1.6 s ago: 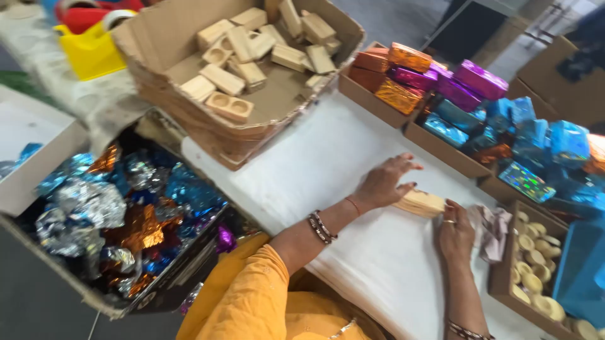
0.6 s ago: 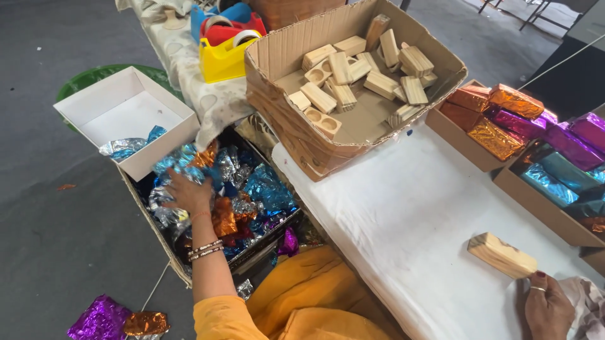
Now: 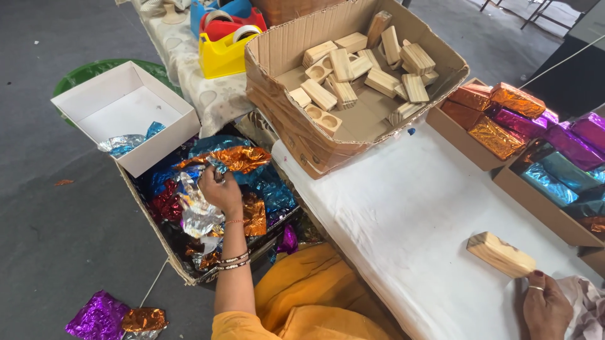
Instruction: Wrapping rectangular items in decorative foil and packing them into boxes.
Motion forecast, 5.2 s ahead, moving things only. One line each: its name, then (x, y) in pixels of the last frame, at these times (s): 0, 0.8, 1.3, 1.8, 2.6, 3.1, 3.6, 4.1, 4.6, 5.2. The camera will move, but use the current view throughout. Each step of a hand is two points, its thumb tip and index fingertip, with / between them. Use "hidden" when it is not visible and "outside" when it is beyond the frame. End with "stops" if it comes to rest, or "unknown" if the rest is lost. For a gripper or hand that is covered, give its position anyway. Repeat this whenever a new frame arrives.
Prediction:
orange foil sheet with silver back: (236, 159) (380, 217) (369, 222) (374, 224) (353, 233) (377, 231) (378, 231) (379, 230) (432, 241) (458, 208)
bunch of blue, silver and purple foil sheets: (201, 195) (269, 168) (252, 164) (262, 170) (226, 163) (181, 185) (183, 185) (260, 171) stops
left hand: (228, 172)/(219, 167) (346, 209)/(359, 197) (333, 213)/(338, 194) (322, 216)/(319, 187) (280, 187)/(281, 172) (229, 192)/(210, 187) (228, 182)/(199, 178) (216, 156)/(194, 148) (410, 237)/(412, 180) (438, 191)/(436, 185)
right hand: (536, 273)/(533, 275) (444, 255)/(457, 241) (390, 228)/(385, 225) (401, 228)/(396, 227) (385, 241)/(383, 234) (407, 232)/(408, 230) (406, 232)/(406, 230) (406, 232)/(404, 230) (453, 234)/(449, 230) (485, 254)/(518, 243)

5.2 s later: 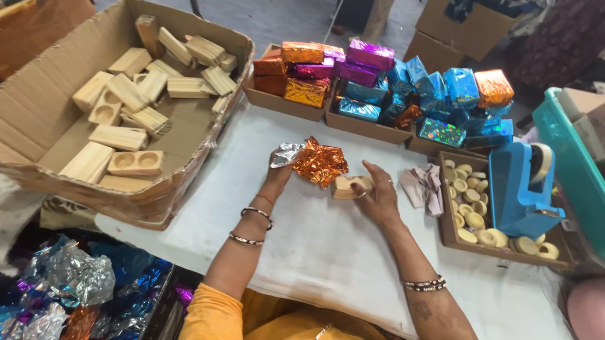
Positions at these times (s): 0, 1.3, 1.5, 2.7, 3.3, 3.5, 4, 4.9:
rectangular wooden block: (353, 187) (396, 174) stops
orange foil sheet with silver back: (317, 161) (327, 176) (348, 164) (320, 160) (339, 174) (342, 169) (336, 164) (336, 169)
left hand: (301, 154)/(297, 149) (307, 156)/(314, 154) (301, 151)/(297, 139) (335, 181)/(334, 174) (341, 194)/(337, 182) (334, 185)/(332, 179) (320, 163)/(321, 158) (345, 191)/(343, 190)
right hand: (355, 185)/(369, 161) (356, 185)/(353, 182) (375, 177)/(376, 176) (350, 190)/(359, 172) (373, 188)/(369, 174) (376, 183)/(374, 172) (372, 181)/(373, 173) (369, 181)/(368, 177)

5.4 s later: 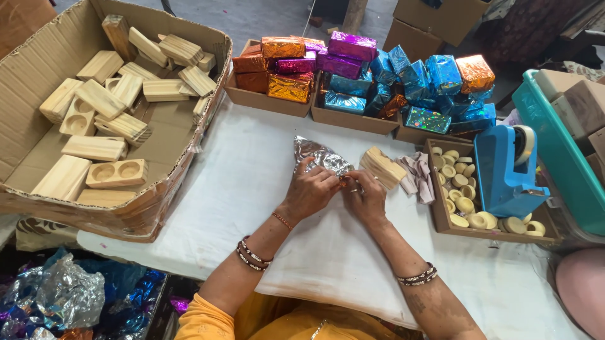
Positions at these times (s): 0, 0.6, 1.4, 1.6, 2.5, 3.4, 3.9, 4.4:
orange foil sheet with silver back: (322, 160) (322, 158) (326, 158) (325, 159) (328, 161) (319, 160) (323, 173) (318, 176)
left hand: (341, 187)/(336, 183) (336, 184)/(333, 179) (336, 186)/(331, 181) (336, 186)/(333, 180) (338, 188)/(335, 183) (314, 165)/(319, 162) (350, 220)/(346, 201) (300, 182)/(296, 177)
right hand: (351, 178)/(349, 174) (342, 182)/(343, 176) (345, 180)/(345, 179) (342, 181)/(343, 178) (351, 176)/(350, 178) (365, 175)/(364, 170) (349, 186)/(347, 176) (329, 200)/(337, 183)

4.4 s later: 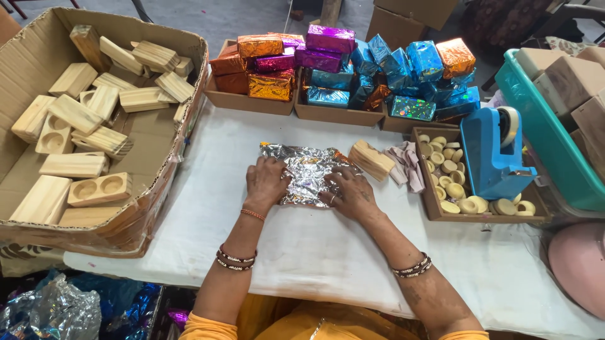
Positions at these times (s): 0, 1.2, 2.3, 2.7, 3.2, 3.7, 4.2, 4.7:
rectangular wooden block: (372, 161) (372, 161) (372, 161) (372, 161) (372, 161) (372, 161) (370, 155) (335, 166)
orange foil sheet with silver back: (307, 174) (322, 192) (326, 178) (302, 169) (306, 176) (310, 168) (314, 170) (315, 176)
left hand: (290, 181)/(286, 176) (321, 205)/(321, 181) (325, 204)/(311, 165) (322, 184)/(328, 159) (293, 177)/(277, 153) (315, 200)/(313, 175) (309, 189)/(310, 171) (327, 189)/(313, 151)
right hand: (320, 197)/(327, 179) (340, 174)/(346, 156) (372, 157)/(372, 150) (320, 198)/(324, 167) (320, 202)/(329, 168) (325, 191)/(337, 166) (368, 165)/(379, 148) (338, 174)/(345, 157)

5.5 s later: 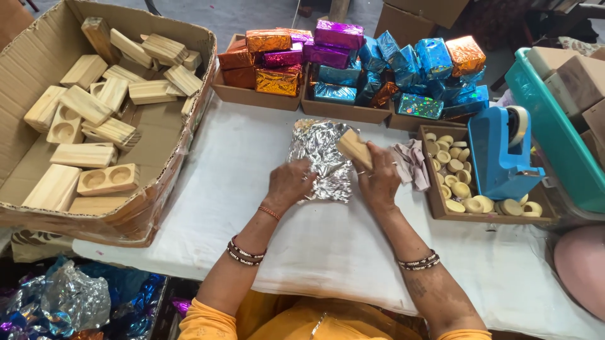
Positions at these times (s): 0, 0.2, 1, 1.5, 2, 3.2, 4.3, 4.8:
rectangular wooden block: (356, 150) (341, 160) (325, 179) (325, 180) (326, 179) (328, 172) (333, 175) (329, 174)
orange foil sheet with silver back: (322, 161) (327, 175) (331, 163) (333, 164) (330, 169) (335, 158) stops
left hand: (313, 175)/(307, 170) (326, 185)/(327, 179) (313, 178)/(316, 173) (313, 182)/(313, 180) (296, 175)/(298, 178) (312, 167)/(307, 165) (325, 179)/(318, 179) (322, 174)/(317, 173)
right hand: (356, 159)/(370, 141) (345, 171)/(353, 148) (336, 192)/(337, 172) (331, 188)/(330, 174) (333, 187)/(330, 173) (328, 202)/(329, 172) (354, 182)/(346, 161) (340, 185)/(336, 172)

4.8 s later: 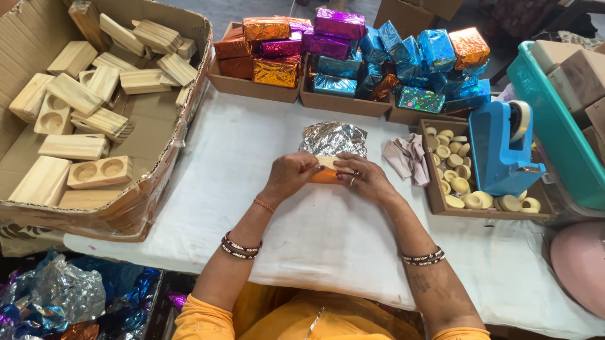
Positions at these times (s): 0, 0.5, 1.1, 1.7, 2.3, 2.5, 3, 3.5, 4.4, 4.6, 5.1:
orange foil sheet with silver back: (333, 151) (333, 151) (333, 150) (334, 151) (332, 150) (331, 148) (330, 152) (330, 157) (329, 157) (328, 163) (328, 163)
left hand: (321, 168)/(316, 166) (302, 143)/(295, 144) (333, 180)/(331, 178) (326, 180)/(326, 171) (326, 179)/(325, 171) (323, 187)/(325, 168) (319, 180)/(326, 159) (322, 181)/(317, 158) (319, 173)/(312, 156) (319, 168)/(314, 154) (319, 171)/(312, 151)
right hand: (340, 178)/(335, 165) (344, 175)/(336, 164) (341, 179)/(336, 165) (356, 171)/(354, 166) (336, 180)/(337, 167) (338, 178)/(338, 165) (342, 168)/(339, 160) (348, 158)/(349, 164) (342, 167)/(339, 157) (342, 163)/(338, 156) (343, 160)/(340, 155)

